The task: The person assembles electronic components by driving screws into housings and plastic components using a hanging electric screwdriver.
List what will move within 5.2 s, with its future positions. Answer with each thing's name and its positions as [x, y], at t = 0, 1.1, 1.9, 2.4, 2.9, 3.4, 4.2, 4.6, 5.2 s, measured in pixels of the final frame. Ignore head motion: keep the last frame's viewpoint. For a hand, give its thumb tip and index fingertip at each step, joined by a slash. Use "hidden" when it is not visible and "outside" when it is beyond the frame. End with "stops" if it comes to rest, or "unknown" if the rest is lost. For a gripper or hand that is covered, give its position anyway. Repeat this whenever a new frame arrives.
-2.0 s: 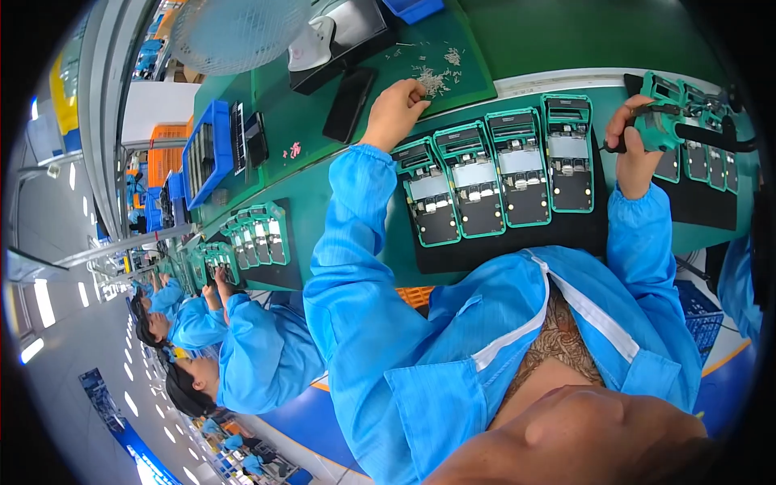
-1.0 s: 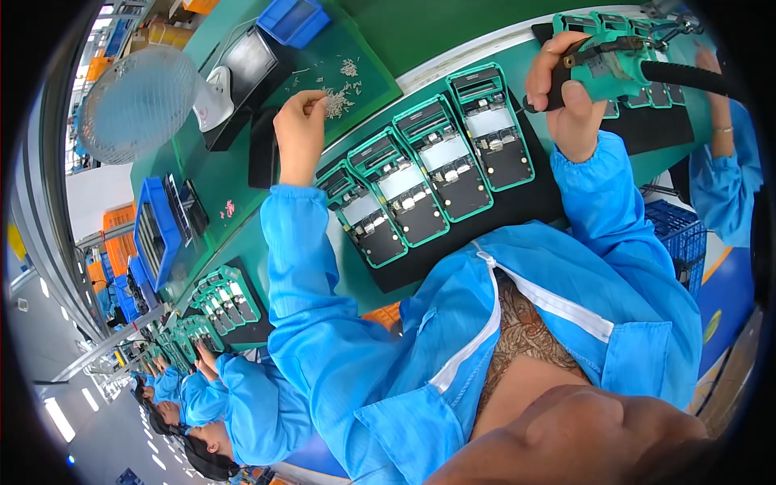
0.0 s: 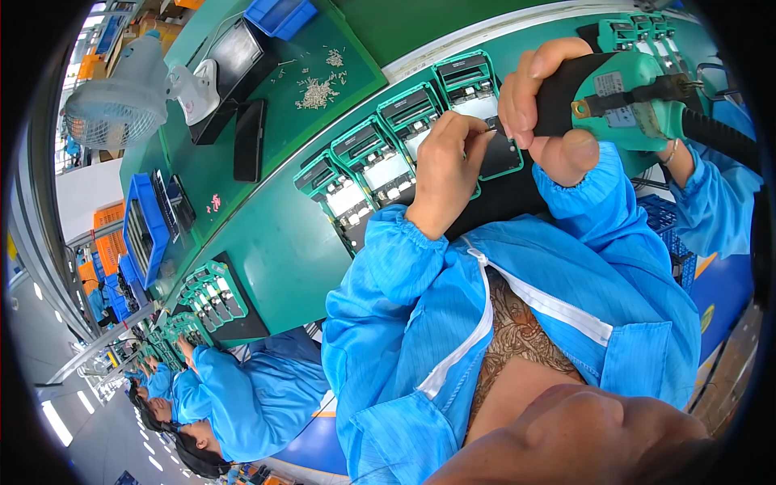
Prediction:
green electric screwdriver: [603, 99] [574, 64] [559, 41] [545, 35] [542, 40] [538, 39] [539, 88] [502, 80] [489, 73]
left hand: [486, 138]/[481, 131] [484, 132]/[478, 117] [468, 134]/[466, 129] [468, 132]/[463, 130] [469, 133]/[462, 132] [471, 139]/[465, 136] [463, 151]/[456, 146] [414, 132]/[397, 126] [322, 110]/[321, 107]
right hand: [600, 154]/[530, 58] [555, 97]/[513, 42] [515, 58]/[507, 25] [508, 58]/[498, 27] [504, 63]/[495, 34] [507, 63]/[495, 37] [564, 155]/[484, 64] [488, 120]/[450, 60] [468, 112]/[440, 59]

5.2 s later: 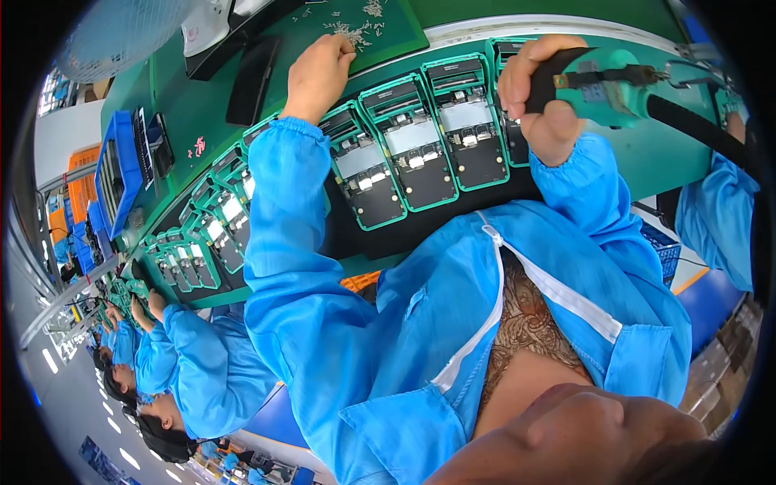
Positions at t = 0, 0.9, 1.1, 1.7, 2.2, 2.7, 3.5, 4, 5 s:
green electric screwdriver: [592, 87] [562, 68] [555, 67] [555, 138] [515, 114] [479, 81] [477, 85] [482, 153] [360, 127]
left hand: [350, 56]/[350, 53] [329, 46]/[330, 39] [375, 84]/[374, 71] [446, 151]/[434, 146] [416, 131]/[403, 114] [328, 47]/[319, 46] [313, 45]/[311, 41] [410, 166]/[399, 161] [367, 177]/[325, 159]
right hand: [567, 121]/[534, 46] [517, 87]/[504, 51] [520, 92]/[504, 50] [574, 221]/[482, 73] [452, 163]/[436, 76] [438, 133]/[420, 61] [419, 127]/[421, 77] [506, 258]/[408, 101] [333, 186]/[323, 104]

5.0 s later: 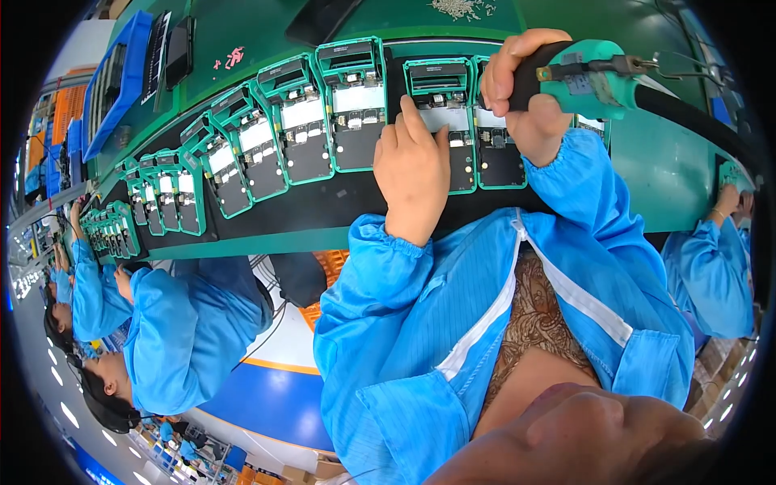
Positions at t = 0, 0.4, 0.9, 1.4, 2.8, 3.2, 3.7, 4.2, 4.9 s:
green electric screwdriver: [578, 79] [557, 69] [533, 65] [698, 172] [678, 125] [638, 102] [590, 77] [468, 58] [442, 92]
black tray of four green housings: [515, 136] [518, 136] [520, 124] [503, 119] [644, 131] stops
black tray of four green housings: [281, 143] [281, 143] [281, 143] [281, 143] [297, 140] [292, 133] [309, 132] [319, 131] [323, 129]
left hand: [440, 135]/[408, 102] [443, 136]/[403, 99] [449, 133]/[404, 102] [447, 133]/[405, 105] [246, 171]/[231, 172] [233, 163]/[218, 185] [229, 167]/[220, 188] [248, 157]/[238, 169] [240, 70]/[238, 64]
right hand: [548, 110]/[513, 42] [517, 101]/[496, 47] [496, 96]/[482, 54] [682, 189]/[655, 107] [664, 126]/[651, 84] [613, 108]/[596, 60] [560, 80]/[553, 45] [436, 63]/[442, 41] [404, 86]/[418, 66]

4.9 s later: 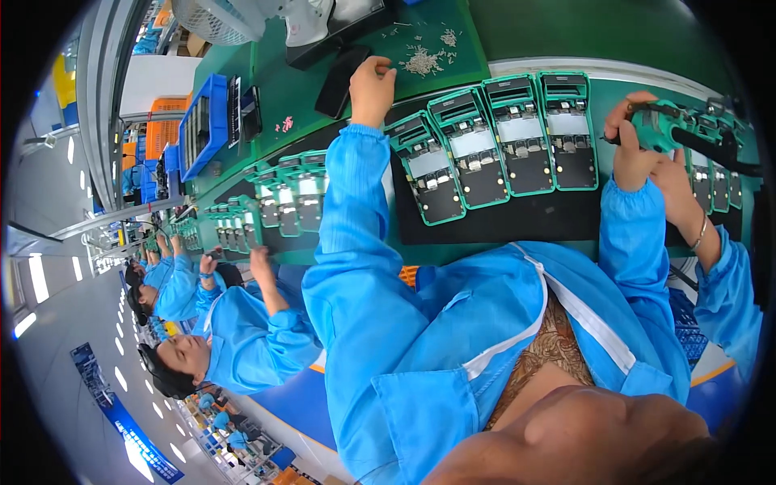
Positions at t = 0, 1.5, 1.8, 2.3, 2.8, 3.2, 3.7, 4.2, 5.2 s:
green electric screwdriver: [652, 127] [703, 155] [689, 162] [663, 142] [668, 95] [663, 90] [662, 91] [657, 89] [657, 154]
left hand: [392, 71]/[388, 64] [523, 123]/[523, 114] [571, 164]/[568, 155] [566, 163]/[556, 158] [400, 71]/[395, 62] [409, 64]/[403, 61] [411, 62]/[403, 61] [410, 60]/[405, 60] [533, 154]/[528, 147]
right hand: [615, 114]/[627, 94] [694, 174]/[671, 101] [685, 204]/[646, 107] [647, 169]/[615, 92] [649, 102]/[633, 59] [632, 83]/[635, 56] [632, 82]/[633, 61] [643, 119]/[634, 79] [653, 244]/[610, 97]

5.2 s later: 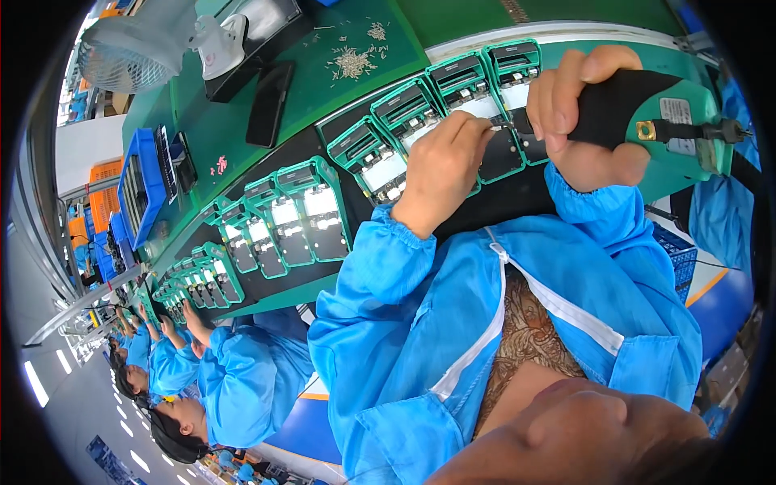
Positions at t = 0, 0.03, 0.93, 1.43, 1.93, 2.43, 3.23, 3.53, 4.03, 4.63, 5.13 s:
green electric screwdriver: [649, 124] [649, 125] [591, 66] [567, 48] [550, 49] [561, 66] [525, 110] [499, 72] [488, 68] [472, 70] [486, 97]
left hand: [490, 137]/[485, 132] [491, 138]/[484, 133] [324, 76]/[319, 69] [332, 79]/[326, 78] [322, 74]/[317, 77] [419, 131]/[421, 122] [455, 148]/[439, 148] [322, 72]/[322, 70] [343, 72]/[332, 68] [321, 63]/[317, 58] [424, 163]/[412, 164]
right hand: [657, 215]/[589, 69] [656, 216]/[588, 69] [563, 94]/[529, 33] [521, 65]/[521, 24] [513, 72]/[501, 39] [523, 91]/[501, 44] [484, 159]/[452, 74] [466, 114]/[441, 56] [449, 107]/[437, 57] [427, 102]/[429, 72] [481, 133]/[433, 72]

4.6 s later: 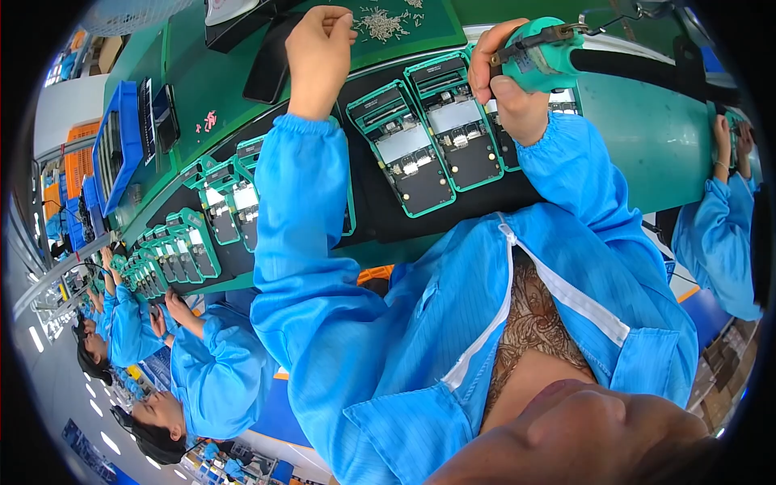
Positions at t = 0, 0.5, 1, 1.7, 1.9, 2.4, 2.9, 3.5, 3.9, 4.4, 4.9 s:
green electric screwdriver: [537, 56] [575, 87] [561, 141] [493, 100] [475, 79] [460, 82] [466, 76] [548, 102] [594, 131] [431, 220] [262, 233]
black tray of four green housings: [247, 196] [247, 196] [247, 196] [247, 196] [247, 196] [247, 196] [276, 197] [288, 182] [289, 181] [294, 180] [266, 198]
left hand: [350, 18]/[344, 13] [450, 140]/[438, 140] [454, 159]/[441, 156] [416, 150]/[383, 135] [398, 169]/[375, 157] [320, 202]/[312, 196] [194, 203]/[189, 202] [199, 173]/[201, 176] [226, 177]/[217, 189] [232, 180]/[225, 170] [231, 190]/[230, 173]
right hand: [487, 76]/[485, 47] [570, 120]/[513, 47] [565, 205]/[487, 86] [446, 154]/[426, 71] [436, 123]/[417, 62] [426, 127]/[407, 71] [430, 109]/[412, 82] [522, 138]/[482, 69] [557, 154]/[542, 84] [381, 205]/[382, 165] [244, 220]/[240, 192]

